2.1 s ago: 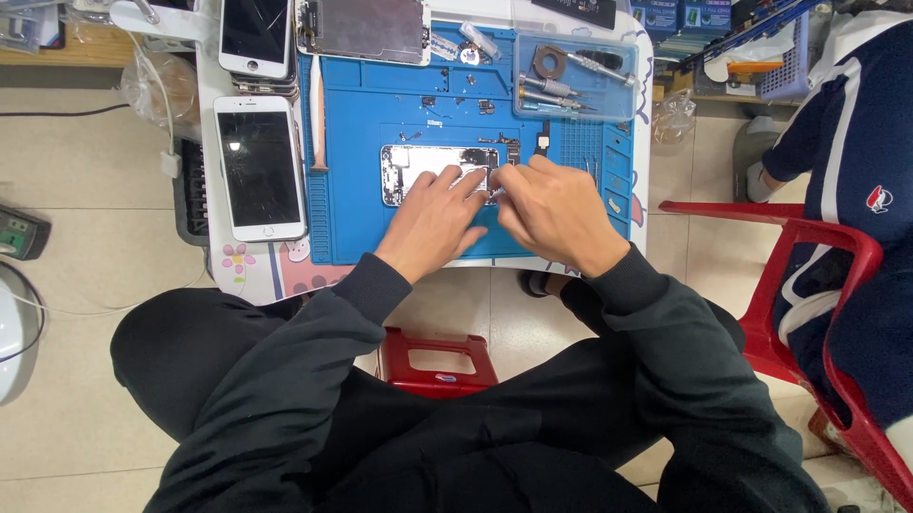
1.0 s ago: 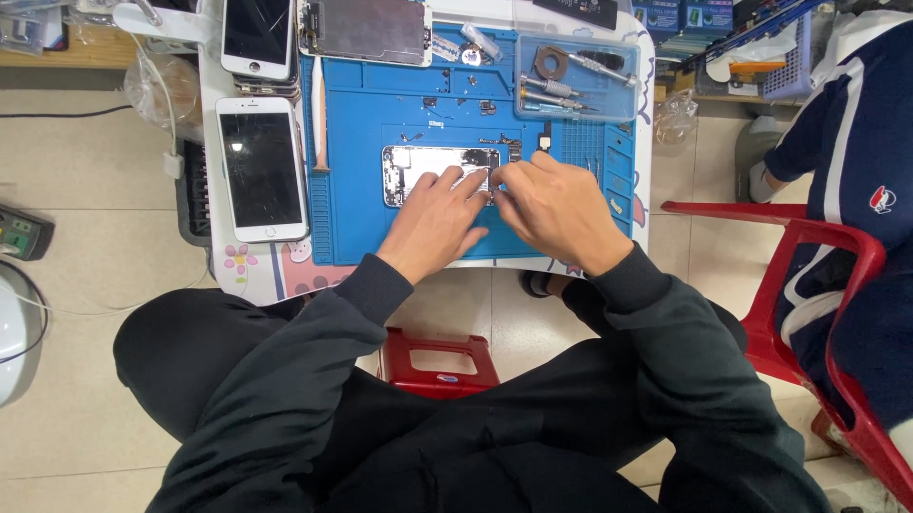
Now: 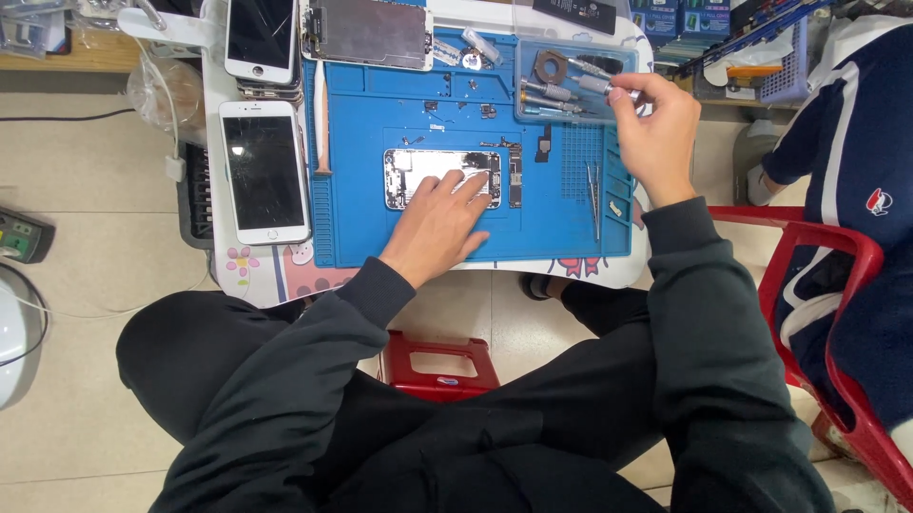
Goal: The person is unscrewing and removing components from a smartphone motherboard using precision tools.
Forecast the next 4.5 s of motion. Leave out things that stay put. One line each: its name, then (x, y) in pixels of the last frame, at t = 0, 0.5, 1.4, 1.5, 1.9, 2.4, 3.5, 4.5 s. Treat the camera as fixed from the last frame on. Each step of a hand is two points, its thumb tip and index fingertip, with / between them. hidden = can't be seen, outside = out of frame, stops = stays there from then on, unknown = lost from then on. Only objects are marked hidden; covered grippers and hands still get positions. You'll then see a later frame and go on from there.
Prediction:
metal tweezers: (593, 202) (593, 202) (604, 202) (607, 204) (622, 199) (636, 177) (545, 221) (530, 211)
right hand: (618, 90)/(611, 85) (616, 97)/(612, 85) (592, 199)/(610, 209) (593, 198)/(607, 209) (600, 197)/(611, 206) (617, 177)/(608, 169) (526, 227)/(525, 221) (510, 208)/(507, 202)

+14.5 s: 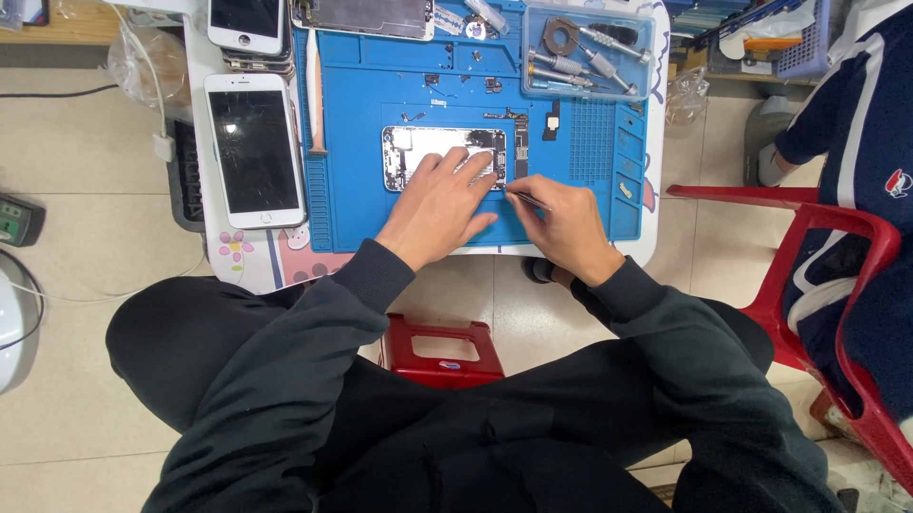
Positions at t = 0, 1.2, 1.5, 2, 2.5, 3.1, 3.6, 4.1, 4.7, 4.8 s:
metal tweezers: (535, 201) (541, 195) (534, 198) (540, 192) (532, 203) (548, 185) (560, 163) (562, 152) (549, 161) (548, 159)
left hand: (491, 215)/(491, 179) (491, 213)/(490, 180) (490, 214)/(490, 181) (490, 213)/(491, 181) (490, 212)/(491, 180) (485, 197)/(490, 185) (485, 174)/(488, 178) (450, 156)/(454, 164) stops
right hand: (515, 195)/(505, 191) (514, 189)/(511, 186) (514, 194)/(508, 190) (513, 188)/(512, 185) (512, 193)/(505, 192) (515, 186)/(511, 183) (519, 167)/(512, 165) (514, 154)/(515, 139) (501, 163)/(499, 153) (505, 159)/(502, 151)

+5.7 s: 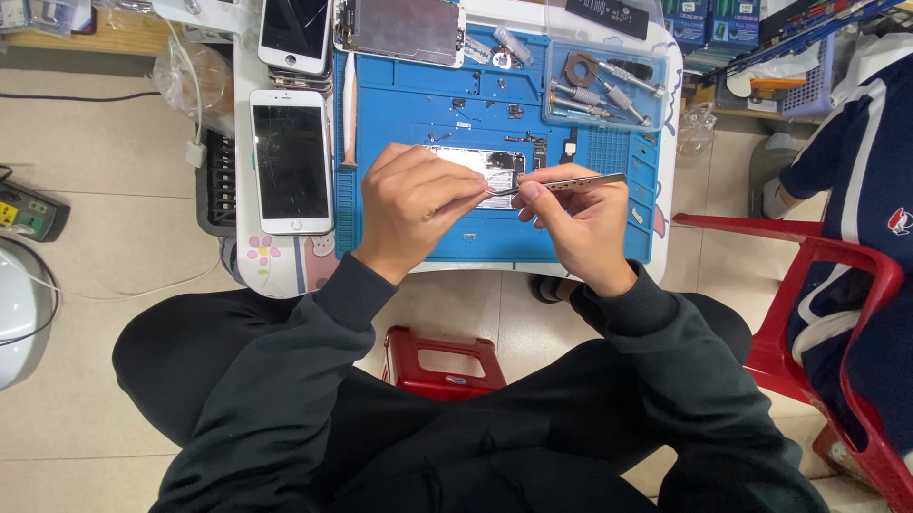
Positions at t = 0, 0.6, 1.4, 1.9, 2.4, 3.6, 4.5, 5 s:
metal tweezers: (564, 184) (574, 175) (578, 173) (578, 173) (574, 176) (556, 187) (458, 215) (459, 219)
left hand: (489, 184)/(485, 191) (492, 186)/(500, 185) (496, 191)/(502, 193) (497, 193)/(500, 192) (494, 188)/(499, 190) (492, 192)/(496, 195) (430, 189)/(420, 171) (431, 191)/(418, 172)
right hand: (525, 184)/(520, 179) (538, 175)/(529, 175) (541, 175)/(533, 179) (544, 174)/(534, 176) (535, 177)/(528, 180) (520, 186)/(512, 194) (437, 225)/(432, 224) (437, 229)/(431, 227)

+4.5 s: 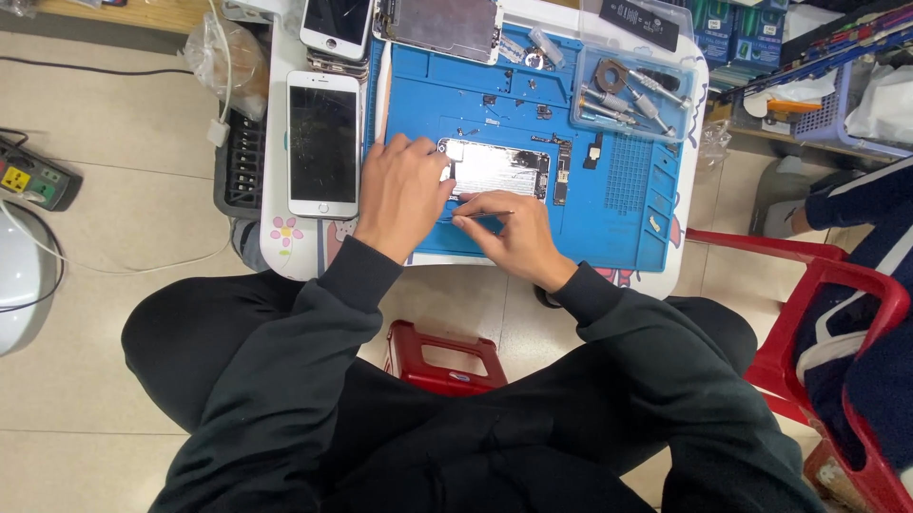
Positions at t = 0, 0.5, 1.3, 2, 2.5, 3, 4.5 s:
metal tweezers: (482, 209) (483, 214) (491, 208) (564, 179) (562, 175) stops
left hand: (453, 183)/(444, 164) (454, 185)/(443, 165) (451, 187)/(443, 163) (511, 210)/(522, 175) (525, 196)/(525, 161) (531, 195)/(521, 160) (519, 220)/(523, 157)
right hand: (460, 218)/(456, 217) (459, 222)/(454, 220) (465, 213)/(462, 209) (542, 194)/(552, 169) (545, 209)/(550, 177) (544, 200)/(551, 165) (546, 196)/(551, 172)

